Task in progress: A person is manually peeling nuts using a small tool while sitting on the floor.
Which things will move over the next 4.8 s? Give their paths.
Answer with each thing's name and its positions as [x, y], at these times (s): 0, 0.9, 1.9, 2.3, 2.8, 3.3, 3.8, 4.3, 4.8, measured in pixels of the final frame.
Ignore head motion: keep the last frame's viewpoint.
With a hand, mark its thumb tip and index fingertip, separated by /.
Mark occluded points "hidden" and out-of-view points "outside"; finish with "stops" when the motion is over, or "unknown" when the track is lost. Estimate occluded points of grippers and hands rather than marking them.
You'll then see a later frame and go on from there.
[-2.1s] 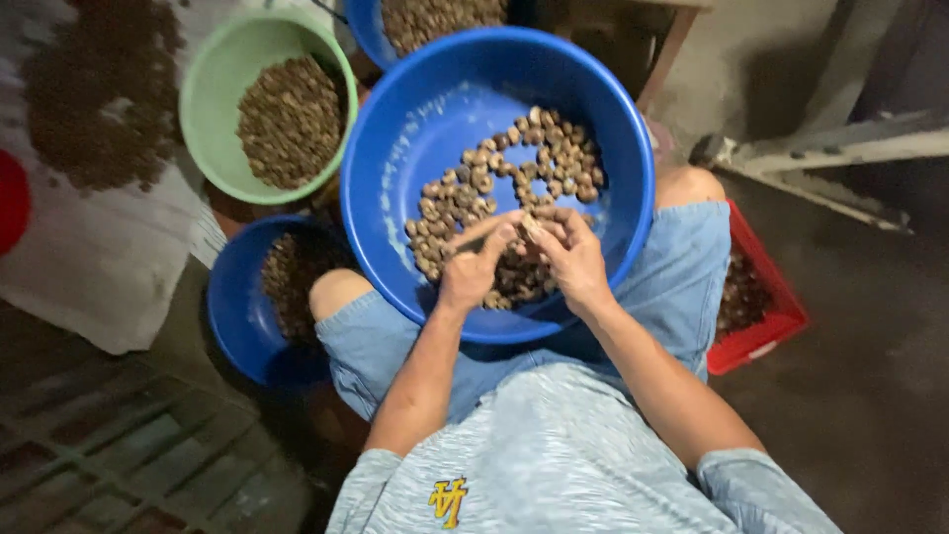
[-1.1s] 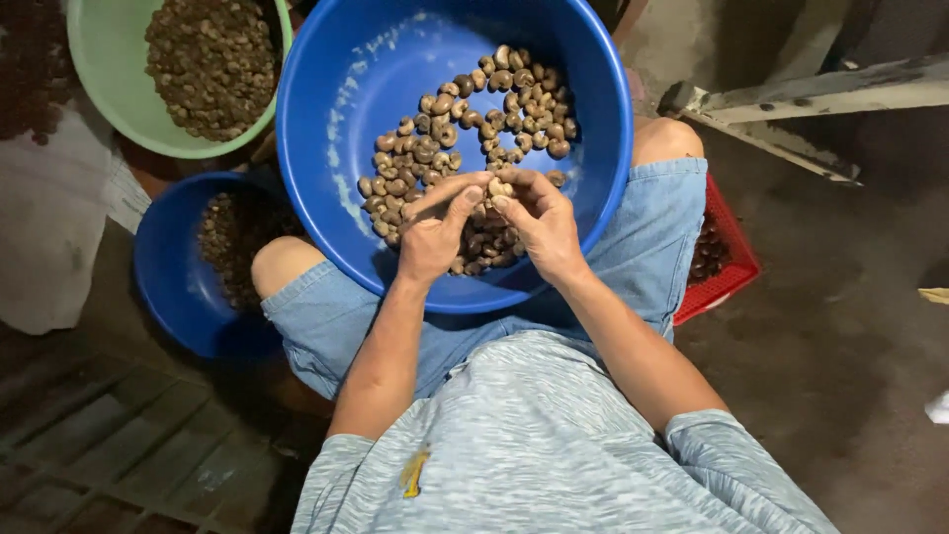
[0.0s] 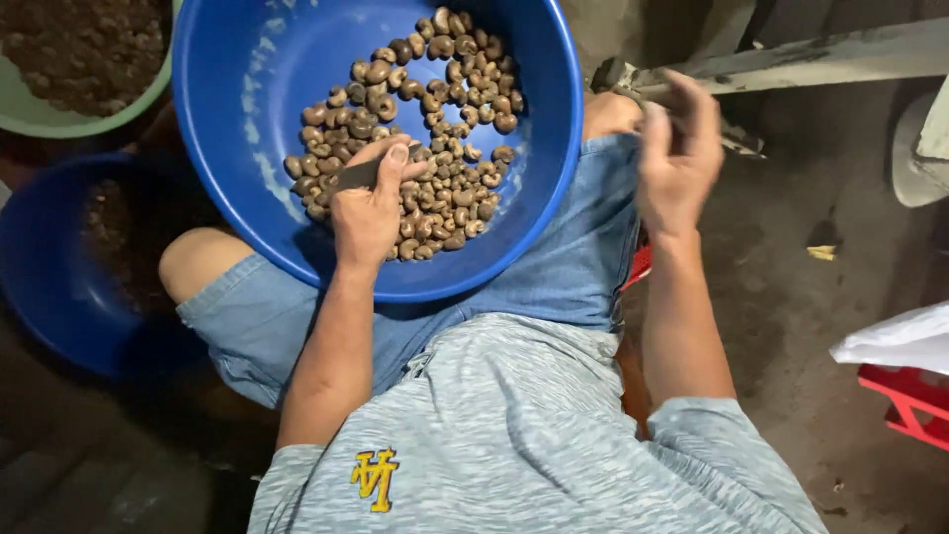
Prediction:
small dark peeling blade: [363, 174] [369, 175] [374, 189] [373, 192] [383, 196] [379, 197] [376, 199] [372, 193] [382, 197]
left hand: [401, 153]/[405, 140] [391, 152]/[407, 141] [413, 167]/[429, 152] [419, 167]/[432, 151] [427, 172]/[439, 156] [418, 167]/[431, 151] [414, 172]/[430, 155] [414, 173]/[428, 155] [423, 171]/[434, 149]
right hand: [647, 118]/[660, 83] [504, 120]/[500, 111] [459, 162]/[455, 136] [454, 165]/[452, 137] [446, 172]/[443, 140] [442, 177]/[441, 144] [453, 170]/[455, 144] [450, 165]/[457, 140] [446, 171]/[450, 147]

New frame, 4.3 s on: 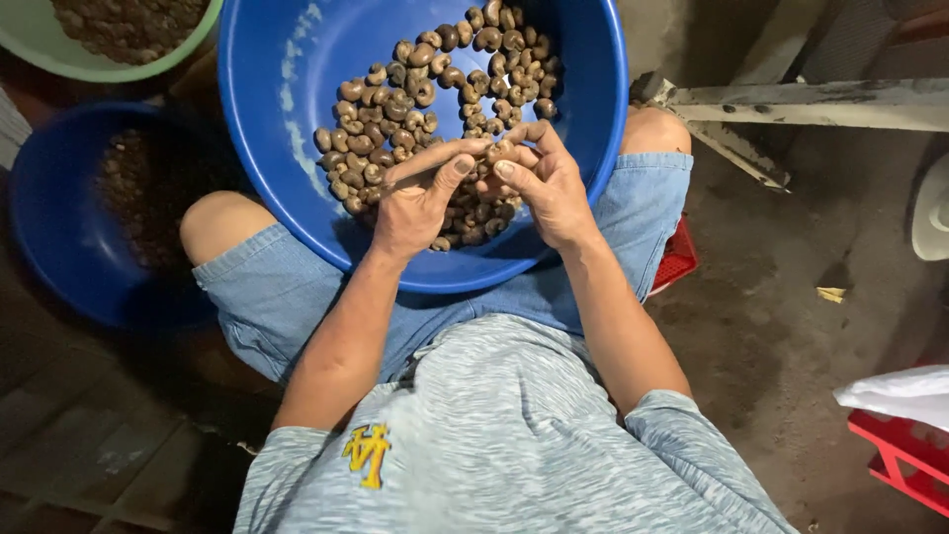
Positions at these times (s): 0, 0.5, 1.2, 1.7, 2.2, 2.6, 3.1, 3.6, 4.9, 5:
small dark peeling blade: [418, 179] [429, 185] [428, 188] [422, 182] [426, 180] [425, 175] [418, 174] [423, 177] [411, 155] [412, 157]
left hand: [465, 165]/[482, 149] [476, 165]/[491, 145] [468, 167]/[485, 147] [466, 162]/[482, 145] [471, 161]/[491, 148] [470, 153]/[491, 144] [467, 152]/[487, 140] [474, 158]/[492, 146] [454, 136]/[462, 128] [455, 138]/[463, 128]
right hand: [500, 162]/[510, 137] [494, 168]/[502, 143] [499, 159]/[509, 136] [511, 151]/[511, 135] [502, 158]/[504, 128] [488, 166]/[496, 133] [484, 170]/[495, 135] [488, 172]/[496, 141] [746, 161]/[768, 143] [742, 129]/[774, 102]

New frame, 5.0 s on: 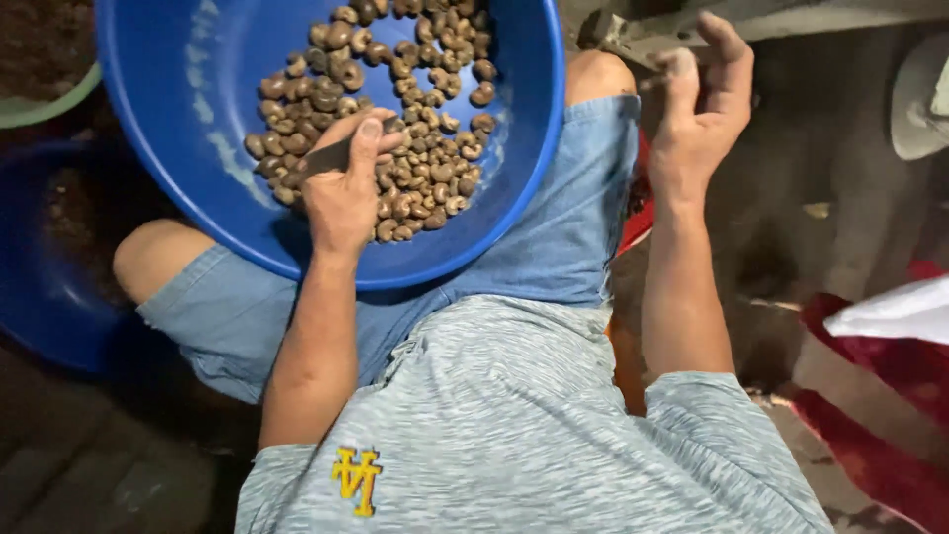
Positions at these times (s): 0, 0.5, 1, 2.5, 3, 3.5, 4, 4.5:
small dark peeling blade: [332, 156] [324, 169] [332, 168] [345, 185] [349, 188] [352, 185] stops
left hand: [373, 127]/[382, 114] [360, 143]/[373, 127] [368, 146]/[375, 129] [385, 154]/[405, 137] [389, 156]/[408, 140] [395, 154]/[417, 135] stops
right hand: [674, 61]/[700, 24] [488, 72]/[472, 41] [480, 73]/[472, 53] [417, 160]/[418, 127] [420, 158]/[421, 124] stops

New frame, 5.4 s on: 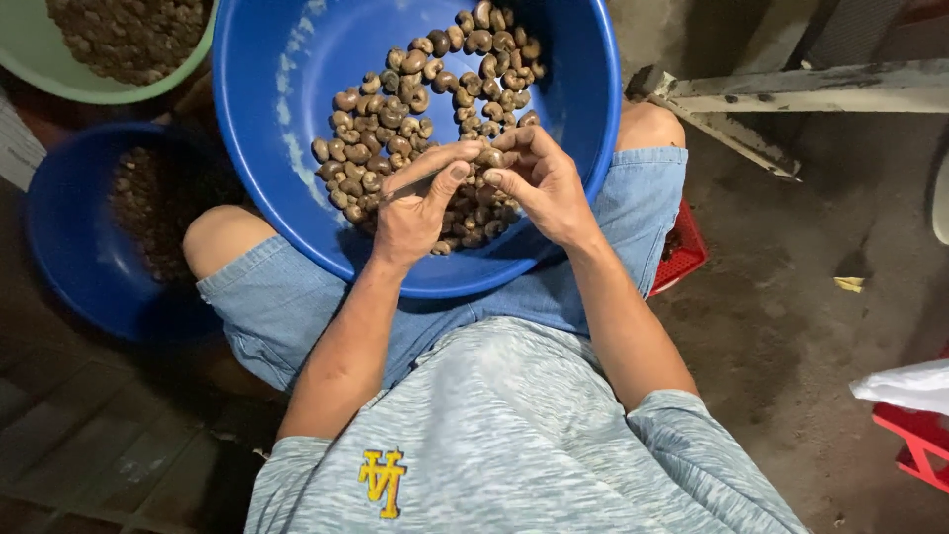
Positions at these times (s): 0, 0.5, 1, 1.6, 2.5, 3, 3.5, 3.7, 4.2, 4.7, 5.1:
small dark peeling blade: [415, 187] [413, 190] [411, 192] [413, 193] [397, 174] [402, 166] [405, 166] [396, 166] [386, 179] [399, 187] [414, 187]
brown cashew nut: [489, 157] [493, 154] [488, 157] [482, 165] [610, 124] hidden hidden hidden hidden hidden hidden
left hand: [459, 166]/[478, 148] [456, 167]/[475, 153] [456, 168]/[474, 154] [459, 171]/[475, 159] [447, 152]/[456, 136] [443, 148]/[456, 139] [445, 149]/[458, 136] [437, 145]/[451, 133] [419, 161]/[435, 142] [428, 168]/[446, 147] [453, 169]/[472, 152]
right hand: [488, 172]/[495, 143] [492, 165]/[494, 140] [486, 168]/[489, 146] [475, 183]/[486, 129] [586, 147]/[616, 108] [674, 207]/[679, 203] [714, 118]/[747, 87] [562, 76]/[571, 31] [478, 56]/[461, 17] [492, 151]/[483, 136] [505, 155]/[496, 127]

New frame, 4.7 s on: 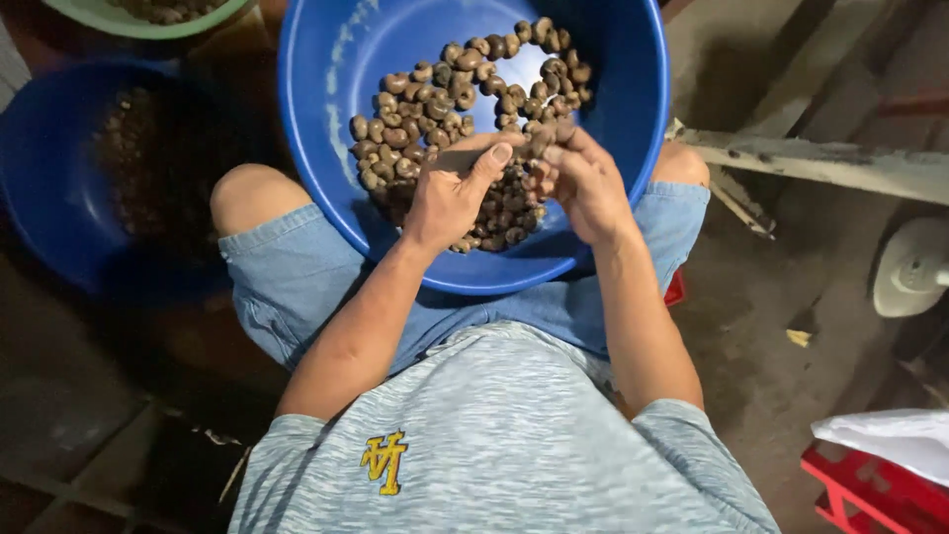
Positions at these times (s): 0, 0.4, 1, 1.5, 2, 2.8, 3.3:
small dark peeling blade: [460, 160] [474, 164] [469, 174] stops
left hand: [496, 148]/[515, 133] [518, 156]/[536, 145] [519, 160]/[537, 142] [516, 159]/[535, 135] [521, 164]/[541, 150] [525, 165]/[544, 149] [516, 166]/[535, 147]
right hand: [551, 149]/[542, 134] [566, 155]/[559, 128] [549, 160]/[552, 138] [544, 167]/[547, 148] [550, 164]/[552, 149] [536, 168]/[553, 147] [538, 170]/[550, 151]

